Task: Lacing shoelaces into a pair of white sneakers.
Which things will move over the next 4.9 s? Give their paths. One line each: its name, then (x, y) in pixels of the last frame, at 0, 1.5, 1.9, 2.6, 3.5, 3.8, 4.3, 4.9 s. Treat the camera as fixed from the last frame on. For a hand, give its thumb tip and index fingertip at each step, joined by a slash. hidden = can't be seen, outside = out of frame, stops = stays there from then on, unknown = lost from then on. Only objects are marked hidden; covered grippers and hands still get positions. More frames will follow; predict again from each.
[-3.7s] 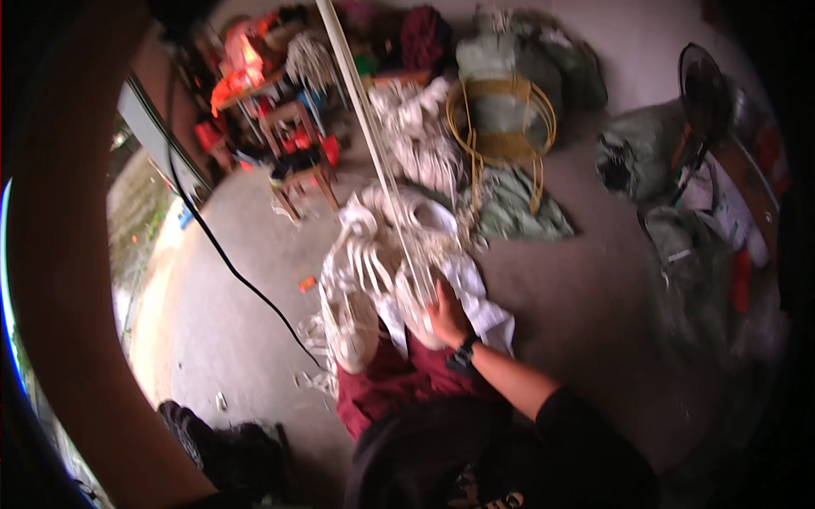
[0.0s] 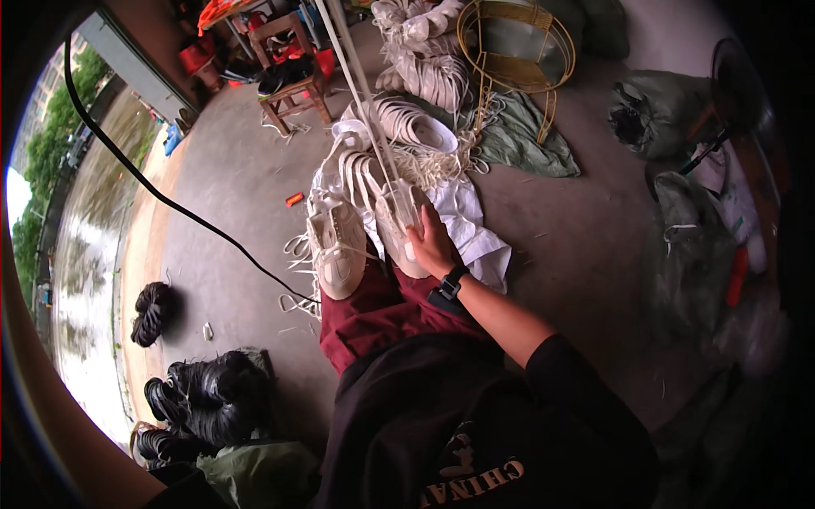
white shoelace: hidden (392, 96) (414, 189) (375, 198) (367, 166) (363, 157) (401, 192) (418, 191)
right hand: (412, 226)/(427, 201) (436, 233)/(450, 194) (442, 196)/(422, 195) (386, 209)/(381, 213) (579, 125)/(577, 120) (629, 148)/(631, 145) (485, 161)/(477, 167) (440, 175)/(435, 181)

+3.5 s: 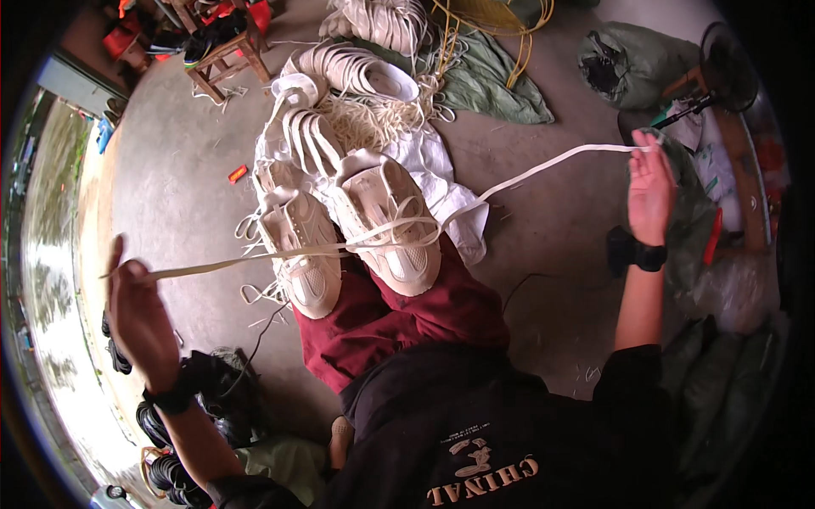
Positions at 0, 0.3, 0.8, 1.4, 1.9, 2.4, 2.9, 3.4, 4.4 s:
white shoelace: (397, 234) (402, 238) (419, 222) (438, 211) (445, 208) (436, 206) (432, 206) (432, 208) (426, 211)
left hand: (123, 269)/(125, 236) (66, 327)/(57, 289) (381, 209)/(391, 193) (420, 195)/(424, 201) (435, 209)/(427, 207) (431, 205)/(423, 203) (426, 206)/(419, 204) (425, 208)/(417, 205) (418, 209)/(411, 206)
right hand: (657, 146)/(648, 132) (684, 167)/(680, 158) (530, 167)/(515, 171) (463, 181)/(453, 188) (465, 190)/(466, 194) (452, 199)/(456, 209) (445, 198)/(446, 209) (445, 201)/(444, 213) (440, 210)/(439, 219)

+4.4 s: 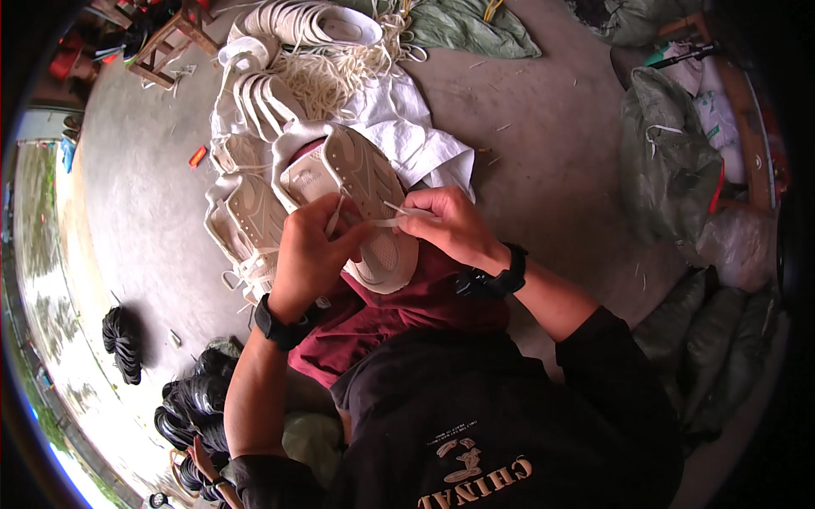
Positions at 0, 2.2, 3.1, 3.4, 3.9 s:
right hand: (405, 219)/(406, 228) (408, 192)/(410, 229) (417, 218)/(407, 223) (423, 226)/(411, 222) (407, 235)/(407, 228)

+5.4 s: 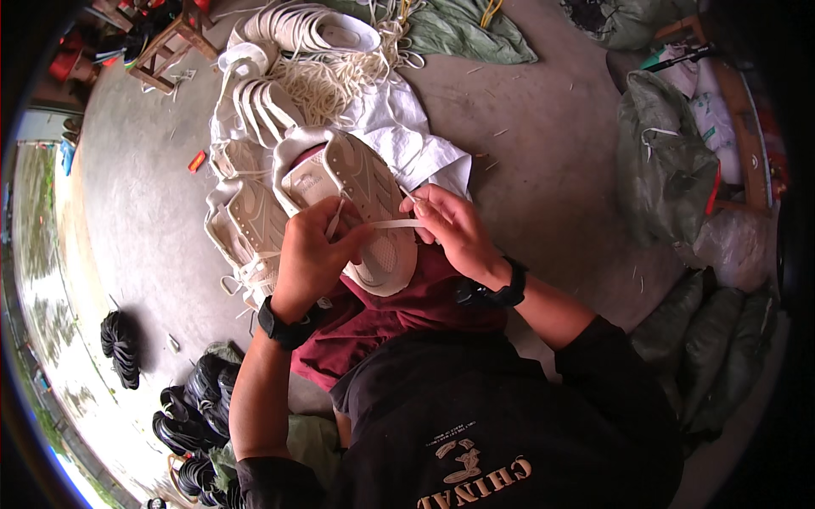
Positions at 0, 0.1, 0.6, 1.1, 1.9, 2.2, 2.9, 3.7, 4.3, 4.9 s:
white shoelace: (392, 224) (395, 222) (396, 218) (384, 234) (336, 260) (330, 260) (315, 264) (294, 279) (276, 289) (258, 298)
white sneaker upper: (353, 207) (352, 207) (354, 207) (347, 211) (307, 231) (301, 232) (282, 241) (265, 257) (255, 274) (250, 286)
left hand: (374, 227)/(362, 223) (373, 227)/(362, 223) (375, 228)/(364, 223) (361, 229)/(357, 226) (313, 254)/(329, 243) (310, 252)/(327, 236) (312, 268)/(313, 244) (294, 281)/(298, 259) (277, 295)/(280, 274) (259, 311)/(262, 291)
right hand: (422, 202)/(407, 210) (427, 200)/(411, 208) (439, 195)/(433, 196) (404, 209)/(400, 211) (369, 237)/(367, 241) (362, 239)/(360, 244) (341, 263)/(348, 261) (310, 275)/(327, 279) (287, 288)/(284, 203) (281, 312)/(270, 242)

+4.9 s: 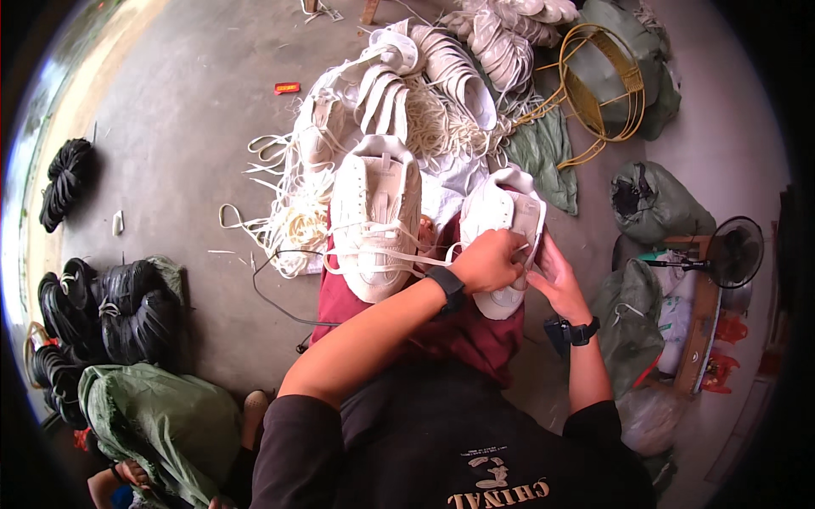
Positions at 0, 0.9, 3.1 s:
white shoelace: (520, 252) (557, 254) hidden
white sneaker upper: (504, 239) (548, 241) (616, 265)
left hand: (520, 262)/(526, 249) (560, 267)/(565, 261) (632, 284)/(625, 288)
right hand: (529, 273)/(544, 224) (564, 279)/(581, 236) (624, 292)/(631, 263)

